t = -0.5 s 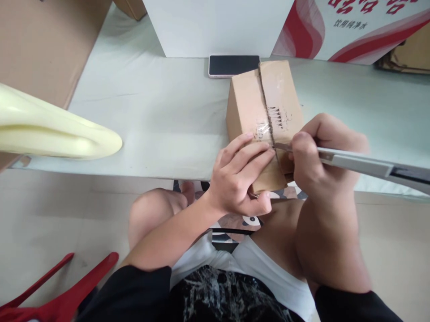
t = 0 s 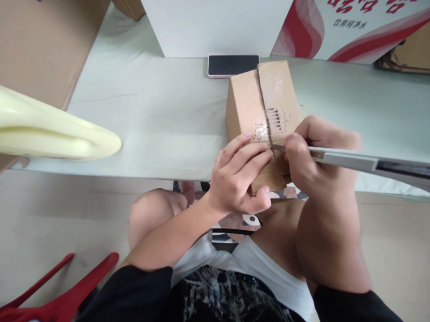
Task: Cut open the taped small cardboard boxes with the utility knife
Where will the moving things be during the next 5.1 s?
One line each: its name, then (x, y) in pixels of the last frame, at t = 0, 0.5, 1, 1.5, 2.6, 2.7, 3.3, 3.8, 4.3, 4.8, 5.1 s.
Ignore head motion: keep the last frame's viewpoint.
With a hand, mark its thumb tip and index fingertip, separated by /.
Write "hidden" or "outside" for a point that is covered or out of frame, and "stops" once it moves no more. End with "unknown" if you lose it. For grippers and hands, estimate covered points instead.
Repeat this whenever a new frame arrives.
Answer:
white utility knife: (353, 160) (357, 159) (358, 157) (358, 150) (362, 150) (360, 151) (360, 154) (362, 153) (364, 152) stops
right hand: (289, 138)/(301, 157) (296, 138)/(302, 158) (298, 139)/(303, 160) (296, 137)/(302, 158) (304, 133)/(310, 157) (302, 133)/(308, 157) (300, 138)/(304, 159) (299, 141)/(305, 161) (298, 143)/(305, 163) (298, 146)/(306, 166) (297, 147)/(306, 169)

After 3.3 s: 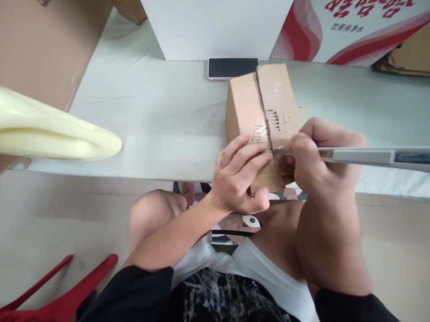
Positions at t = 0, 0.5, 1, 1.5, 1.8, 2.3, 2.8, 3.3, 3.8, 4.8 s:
right hand: (297, 139)/(302, 160) (297, 143)/(303, 162) (296, 144)/(303, 164) (295, 148)/(303, 168) (295, 149)/(304, 170) (297, 147)/(306, 167) (295, 147)/(304, 166) (296, 146)/(304, 166) (296, 144)/(304, 163) (297, 148)/(303, 170)

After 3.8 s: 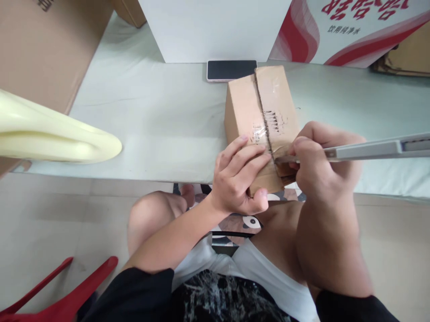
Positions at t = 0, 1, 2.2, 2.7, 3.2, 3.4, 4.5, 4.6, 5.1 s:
small brown cardboard box: (262, 128) (262, 127) (277, 117) (276, 115) (278, 114) (277, 114) (224, 97) (220, 99) (218, 107)
white utility knife: (359, 151) (360, 150) (386, 185) (385, 183) (391, 181) (390, 181) (269, 155) (267, 157) (265, 159)
left hand: (265, 190)/(274, 158) (265, 191)/(273, 160) (263, 174)/(271, 146) (261, 173)/(277, 149) (260, 176)/(278, 163) (261, 173)/(276, 162) (199, 144)/(192, 120) (197, 146)/(190, 121) (201, 141)/(190, 127)
right hand: (295, 145)/(303, 164) (296, 149)/(303, 171) (340, 102)/(298, 135) (330, 104)/(304, 137) (336, 102)/(311, 137) (331, 101)/(309, 137) (267, 138)/(264, 137) (270, 143)/(264, 139) (272, 149)/(263, 140)

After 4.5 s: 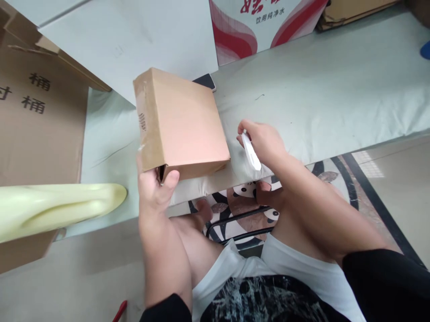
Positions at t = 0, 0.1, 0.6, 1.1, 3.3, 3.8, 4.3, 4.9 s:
small brown cardboard box: (183, 123) (181, 125) (186, 130) (206, 128) (189, 151) (191, 146) (177, 126) outside
left hand: (175, 171)/(167, 151) (175, 172)/(166, 152) (178, 166)/(171, 155) (192, 174)/(181, 157) (126, 177)/(143, 161) (140, 158)/(143, 153) (130, 157)/(142, 148) (177, 152)/(178, 146)
right hand: (241, 137)/(239, 136) (247, 139)/(242, 138) (251, 144)/(242, 138) (230, 165)/(225, 140) (247, 133)/(238, 134) (249, 130)/(242, 135) (243, 145)/(240, 147) (321, 68)/(324, 85)

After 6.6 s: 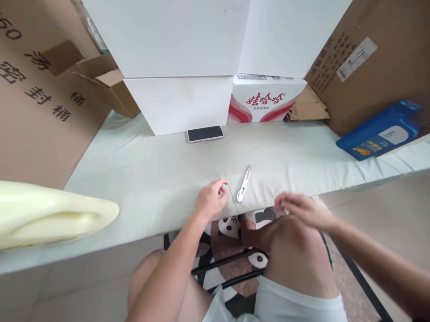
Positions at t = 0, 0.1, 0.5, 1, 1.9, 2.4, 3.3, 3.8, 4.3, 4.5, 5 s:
left hand: (224, 191)/(228, 187) (220, 190)/(225, 186) (214, 199)/(217, 195) (196, 285)/(198, 282) (206, 291)/(207, 296) (204, 293)/(205, 298) stops

